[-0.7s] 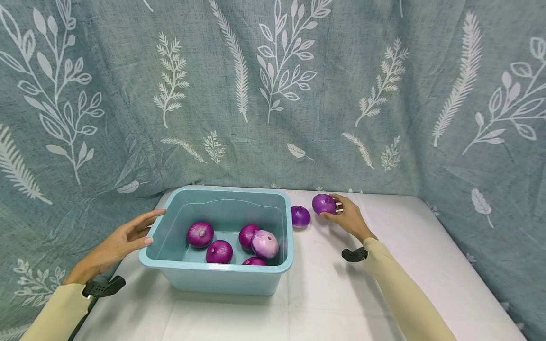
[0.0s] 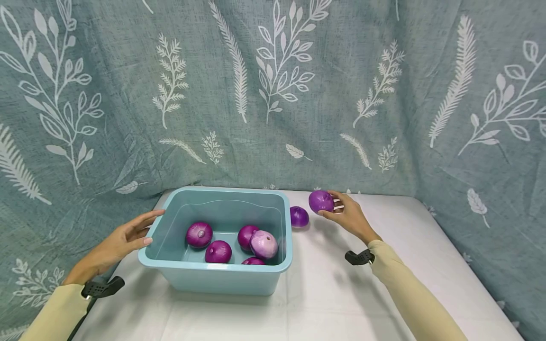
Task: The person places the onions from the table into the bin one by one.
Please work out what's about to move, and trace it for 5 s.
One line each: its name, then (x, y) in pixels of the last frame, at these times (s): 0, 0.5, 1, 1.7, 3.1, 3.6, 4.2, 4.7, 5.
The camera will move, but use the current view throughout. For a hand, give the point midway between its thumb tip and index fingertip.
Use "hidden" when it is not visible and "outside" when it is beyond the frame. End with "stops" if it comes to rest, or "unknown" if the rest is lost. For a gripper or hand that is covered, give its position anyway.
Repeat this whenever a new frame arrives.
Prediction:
light purple onion: (321, 202) (314, 199) (305, 193) (287, 196) (264, 226) stops
right hand: (327, 201) (320, 198) (312, 193) (297, 196) (304, 198) (308, 208) (307, 213) stops

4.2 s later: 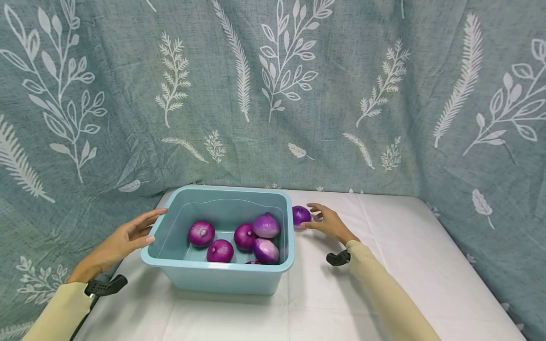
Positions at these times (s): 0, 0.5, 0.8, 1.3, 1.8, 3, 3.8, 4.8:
dark purple onion: (300, 216) (300, 216) (300, 216) (301, 216) (304, 213) (316, 206) (311, 199) (288, 211)
right hand: (309, 212) (308, 213) (307, 213) (306, 214) (312, 212) (325, 205) (323, 198) (299, 210)

